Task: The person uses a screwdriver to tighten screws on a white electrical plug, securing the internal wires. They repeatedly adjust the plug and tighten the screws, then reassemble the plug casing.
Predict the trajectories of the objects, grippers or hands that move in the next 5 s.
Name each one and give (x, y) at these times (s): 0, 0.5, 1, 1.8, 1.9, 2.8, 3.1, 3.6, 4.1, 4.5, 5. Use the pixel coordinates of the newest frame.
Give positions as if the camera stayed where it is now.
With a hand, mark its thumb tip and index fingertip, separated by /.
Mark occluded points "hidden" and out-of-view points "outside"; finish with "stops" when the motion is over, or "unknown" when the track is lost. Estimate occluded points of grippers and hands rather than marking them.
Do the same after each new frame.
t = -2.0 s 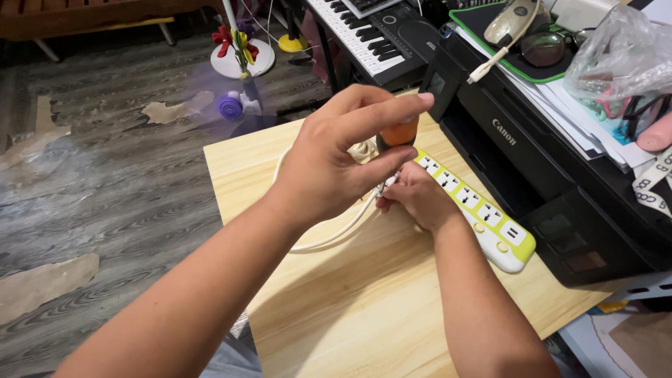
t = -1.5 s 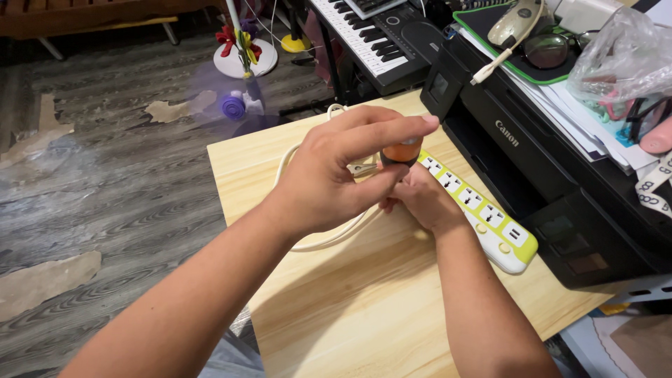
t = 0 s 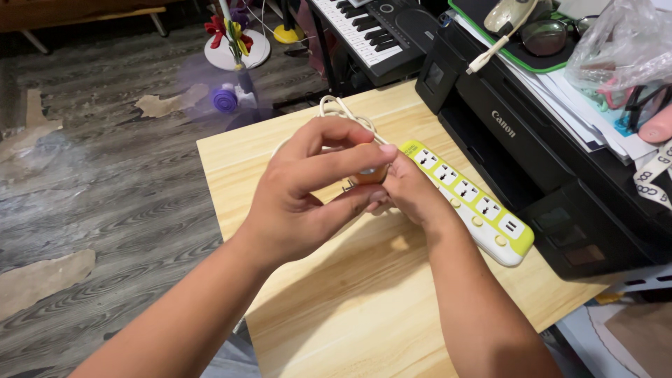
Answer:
orange and black screwdriver: (369, 174) (384, 166) (394, 159) (399, 161) (397, 157) (392, 157) (398, 155) (326, 69) (370, 181) (373, 175) (379, 181)
white electrical plug with cord: hidden (382, 201) (383, 199) (383, 199) (384, 198) (385, 196) (385, 195) (398, 181) (410, 172) (400, 176) (404, 182)
left hand: (381, 197)/(390, 153) (396, 187)/(408, 143) (401, 181)/(415, 138) (400, 179)/(420, 129) (397, 180)/(421, 123) (395, 179)/(416, 125) (396, 175)/(425, 115) (350, 115)/(291, 26) (384, 206)/(373, 177) (382, 200)/(376, 170) (388, 207)/(383, 172)
right hand: (368, 167)/(357, 151) (386, 187)/(374, 180) (387, 190)/(375, 180) (387, 188)/(376, 181) (387, 188)/(377, 181) (387, 187)/(378, 183) (388, 187)/(376, 181) (398, 181)/(398, 165) (419, 168)/(414, 153) (414, 171)/(401, 162) (416, 171)/(404, 159)

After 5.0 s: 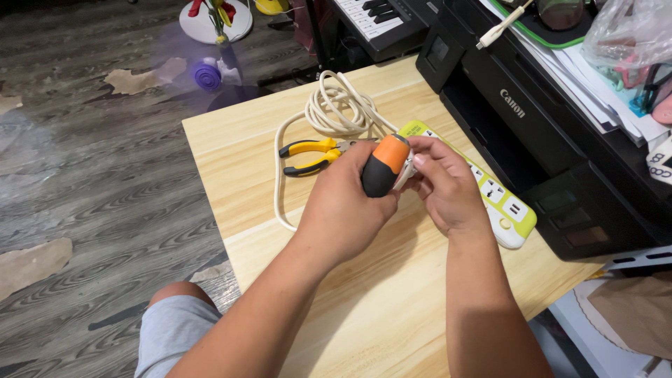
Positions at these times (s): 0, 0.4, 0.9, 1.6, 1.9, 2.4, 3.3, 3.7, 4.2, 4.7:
orange and black screwdriver: (383, 168) (357, 100) (402, 108) (402, 107) (399, 108) (409, 114) (400, 132) (402, 130) stops
white electrical plug with cord: (407, 168) (405, 167) (388, 180) stops
left hand: (394, 196)/(388, 158) (360, 114)/(344, 36) (414, 133)/(421, 45) (410, 134)/(416, 40) (409, 134)/(412, 41) (412, 147)/(427, 55) (417, 145)/(432, 101) (417, 154)/(436, 97) (408, 149)/(436, 85) (406, 143)/(445, 83)
right hand: (419, 156)/(405, 144) (409, 165)/(401, 148) (384, 190)/(377, 173) (383, 191)/(375, 172) (382, 191)/(375, 172) (381, 190)/(379, 177) (383, 190)/(378, 176) stops

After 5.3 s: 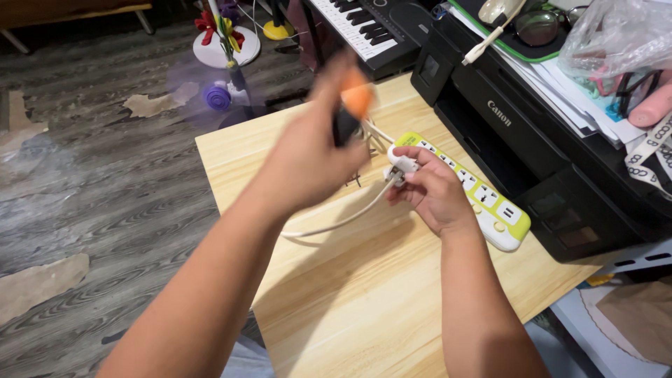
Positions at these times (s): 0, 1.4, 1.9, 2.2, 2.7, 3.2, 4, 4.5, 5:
orange and black screwdriver: (351, 113) (388, 190) (387, 96) (393, 113) (393, 112) (421, 133) (403, 133) (426, 250) (432, 225)
white electrical plug with cord: (401, 168) (405, 169) (386, 190) (386, 190) (387, 191) (384, 193) (403, 174) (418, 168) (420, 169)
left hand: (363, 144)/(349, 56) (386, 220)/(384, 194) (393, 124)/(384, 27) (401, 137)/(393, 52) (403, 139)/(393, 53) (427, 152)/(436, 103) (401, 162)/(385, 80) (421, 267)/(433, 241) (412, 207)/(415, 197)
right hand: (412, 175)/(397, 156) (419, 167)/(396, 157) (388, 195)/(377, 179) (387, 195)/(377, 179) (386, 197)/(375, 179) (386, 195)/(379, 183) (402, 179)/(392, 160) (422, 171)/(412, 151) (427, 166)/(421, 151)

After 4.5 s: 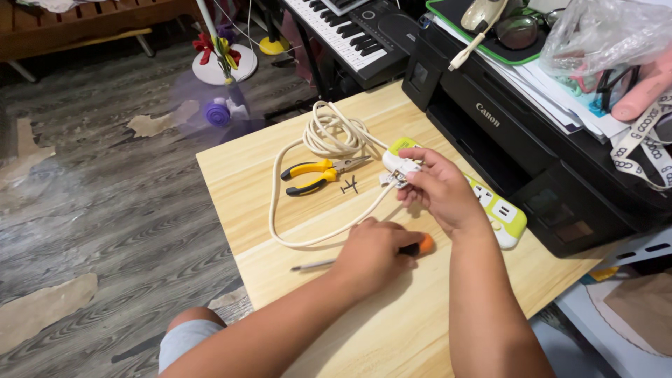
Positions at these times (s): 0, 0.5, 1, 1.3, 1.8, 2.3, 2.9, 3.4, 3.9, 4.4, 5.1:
orange and black screwdriver: (412, 248) (416, 223) stops
white electrical plug with cord: (405, 171) (408, 173) (406, 175) (405, 175) (402, 177) (402, 177) (401, 178) (400, 177) (398, 177) (402, 180) (400, 188)
small white plug cover: (385, 180) (385, 180) (382, 169) (380, 162) (387, 169) (384, 174) (377, 174) (389, 179) (390, 181) (394, 184) (396, 192)
left hand: (413, 267)/(424, 241) (401, 209)/(404, 200) (385, 178)/(384, 173) (376, 173)/(378, 155) (384, 182)/(388, 159) (386, 187)/(383, 167) (376, 185)/(391, 163) (400, 191)/(387, 176) (401, 194)/(384, 177) (403, 199)/(390, 179) (399, 256)/(405, 223)
right hand: (409, 174)/(399, 156) (414, 169)/(408, 155) (417, 178)/(401, 161) (418, 176)/(401, 160) (413, 178)/(396, 162) (413, 181)/(396, 164) (411, 181)/(396, 165) (406, 182)/(395, 164) (404, 184)/(394, 165) (403, 184)/(399, 168) (401, 189)/(400, 176)

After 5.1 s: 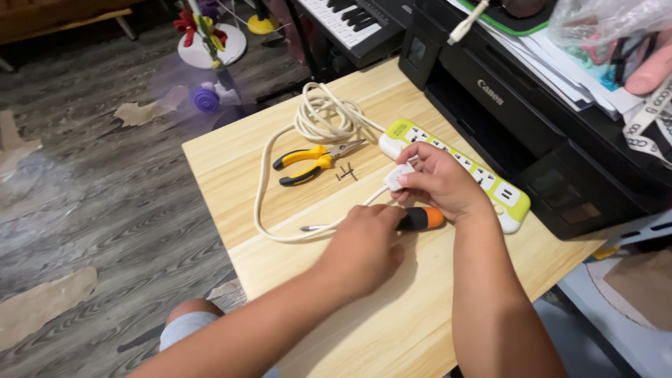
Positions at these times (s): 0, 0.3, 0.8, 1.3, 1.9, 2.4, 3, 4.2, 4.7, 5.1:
orange and black screwdriver: (414, 219) (413, 234) (367, 101) (384, 96) (391, 102) (400, 120) (397, 121) (399, 125) (397, 125) (402, 132)
white electrical plug with cord: (399, 176) (398, 182) (394, 181) (388, 186) stops
small white plug cover: (395, 181) (393, 186) (389, 184) (384, 189) stops
left hand: (398, 250)/(404, 214) (389, 249)/(394, 239) (374, 139)/(345, 38) (390, 131)/(368, 18) (399, 134)/(392, 26) (410, 115)/(430, 63) (414, 113)/(431, 71) (406, 116)/(424, 71) (404, 123)/(424, 75) (404, 126)/(427, 84)
right hand: (401, 177)/(399, 163) (399, 183)/(399, 170) (397, 179)/(390, 169) (391, 180)/(384, 175) stops

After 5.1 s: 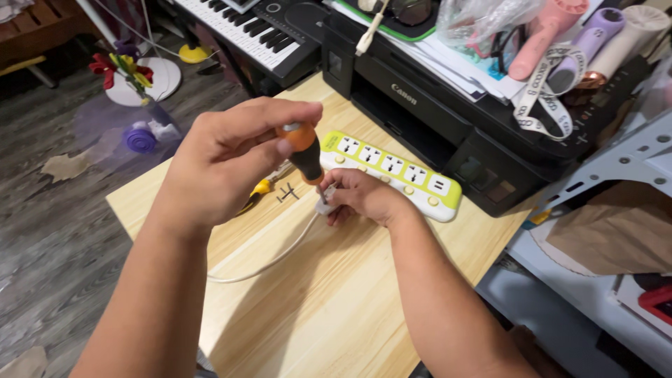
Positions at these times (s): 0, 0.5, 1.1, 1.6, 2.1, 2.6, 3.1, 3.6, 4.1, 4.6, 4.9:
orange and black screwdriver: (304, 155) (305, 144) (296, 147) (303, 150) (301, 145) (302, 150) (300, 151) (252, 123) (259, 278) (312, 252) (305, 248)
white electrical plug with cord: (327, 201) (325, 200) (325, 199) (327, 200) (325, 200) (324, 202) (325, 202) (326, 198) (337, 160) (312, 158) (312, 175)
small white plug cover: (323, 205) (322, 204) (322, 203) (324, 205) (322, 204) (321, 205) (322, 207) (323, 202) (332, 165) (308, 163) (304, 181)
left hand: (295, 153)/(308, 110) (305, 148)/(309, 100) (304, 151)/(300, 105) (299, 155)/(308, 107) (310, 164)/(313, 102) (308, 164)/(320, 96) (307, 162)/(319, 93) (277, 143)/(249, 67) (254, 297)/(221, 288) (318, 266)/(294, 263) (283, 200)/(274, 173)
right hand: (328, 198)/(322, 193) (326, 196)/(320, 191) (325, 195)/(319, 192) (326, 196)/(320, 193) (326, 197)/(319, 192) (328, 198)/(318, 191) (326, 197)/(319, 192) (327, 197)/(320, 190) (339, 170)/(343, 136) (320, 167)/(323, 134) (321, 188)/(318, 157)

